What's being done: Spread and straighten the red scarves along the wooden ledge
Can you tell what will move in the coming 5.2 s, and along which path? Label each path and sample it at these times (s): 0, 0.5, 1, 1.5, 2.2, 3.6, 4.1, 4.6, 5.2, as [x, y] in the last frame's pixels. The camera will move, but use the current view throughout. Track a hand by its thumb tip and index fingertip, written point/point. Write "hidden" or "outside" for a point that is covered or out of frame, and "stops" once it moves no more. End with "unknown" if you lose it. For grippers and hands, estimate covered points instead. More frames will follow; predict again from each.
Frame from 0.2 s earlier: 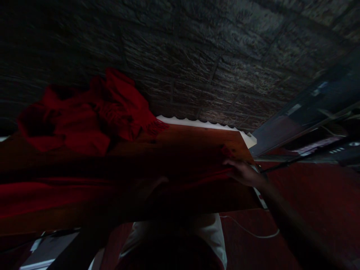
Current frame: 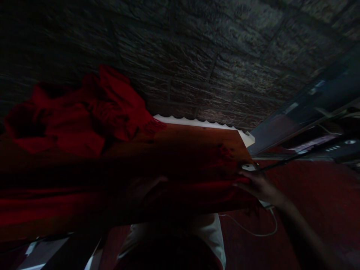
long folded red scarf: [142, 195] [143, 192] [144, 188] [147, 188] [149, 184] [149, 185] [141, 183] [146, 187] [150, 187]
left hand: [156, 190]/[167, 184] [167, 173]/[177, 167] [174, 152]/[173, 152] [177, 159]/[179, 149] [179, 162]/[181, 156] [181, 155]/[180, 156] [138, 164]/[140, 163] [129, 174]/[125, 168] [157, 159]/[158, 159]
right hand: [233, 183]/[230, 179] [218, 166]/[209, 157] [220, 141]/[215, 138] [227, 142]/[220, 141] [214, 159]/[210, 154] [218, 153]/[216, 153] unknown

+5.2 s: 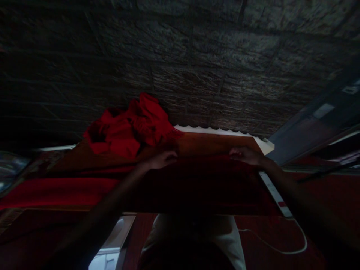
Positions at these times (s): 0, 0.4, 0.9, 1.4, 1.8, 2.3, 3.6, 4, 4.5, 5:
left hand: [177, 160]/[178, 161] [198, 164]/[197, 165] [197, 167]/[200, 168] [198, 168]/[196, 168] [197, 168]/[196, 168] [198, 163]/[197, 164] [195, 158]/[195, 160] [195, 157]/[194, 160] [203, 170]/[204, 157] [187, 178]/[191, 171]
right hand: [230, 157]/[229, 157] [242, 172]/[235, 168] [214, 171]/[207, 165] [235, 169]/[236, 173] [230, 160]/[226, 160] [230, 174]/[230, 171] [230, 157]/[229, 157] [228, 152]/[229, 156] [219, 166]/[215, 155] [245, 188]/[239, 181]

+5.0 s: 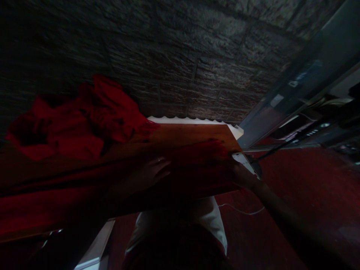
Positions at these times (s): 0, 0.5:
left hand: [166, 172]/[170, 164] [157, 176]/[163, 175]
right hand: [221, 172]/[216, 166] [226, 164]/[222, 165]

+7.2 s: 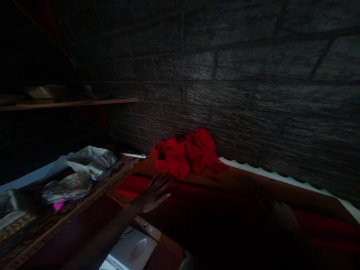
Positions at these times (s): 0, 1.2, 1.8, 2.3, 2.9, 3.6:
crumpled bunch of red scarves: [186, 154] [187, 152] [188, 158] [198, 158] [203, 163] [208, 164]
left hand: [170, 195]/[175, 179] [193, 172]/[187, 163] [210, 202]/[215, 190] [199, 181]/[201, 177] [189, 179]/[188, 177] [189, 175]/[193, 158]
right hand: [263, 201]/[256, 197] [238, 213]/[235, 196] [205, 178]/[207, 173] [259, 172]/[255, 172] [309, 185]/[308, 182] [303, 188]/[305, 185]

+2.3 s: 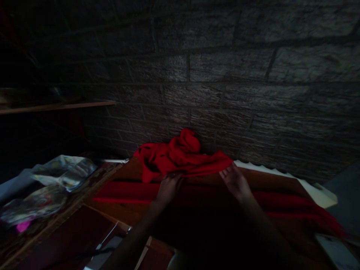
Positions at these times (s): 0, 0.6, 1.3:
crumpled bunch of red scarves: [179, 157] [185, 162] [190, 162]
left hand: [182, 180]/[184, 176] [172, 180]/[172, 177] [173, 175]/[176, 158]
right hand: [232, 165]/[230, 165] [272, 171]/[271, 169] [270, 174]/[271, 172]

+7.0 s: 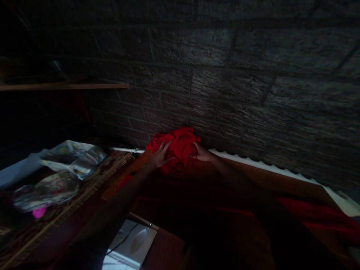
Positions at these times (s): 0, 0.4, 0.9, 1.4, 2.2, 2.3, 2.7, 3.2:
long folded red scarf: [191, 197] [191, 197] [218, 194] [215, 194] stops
left hand: [175, 160]/[172, 143] [169, 169]/[165, 147] [216, 199]/[213, 185] [219, 192]/[216, 186] [217, 189]/[213, 189] [217, 188]/[212, 189] [220, 191]/[220, 183] [222, 214]/[223, 196]
right hand: [189, 157]/[187, 144] [253, 205]/[247, 183] [244, 203]/[238, 192] [234, 191]/[231, 190] [234, 189]/[232, 190] [235, 189]/[232, 190] [236, 189]/[231, 188] [229, 213]/[225, 193]

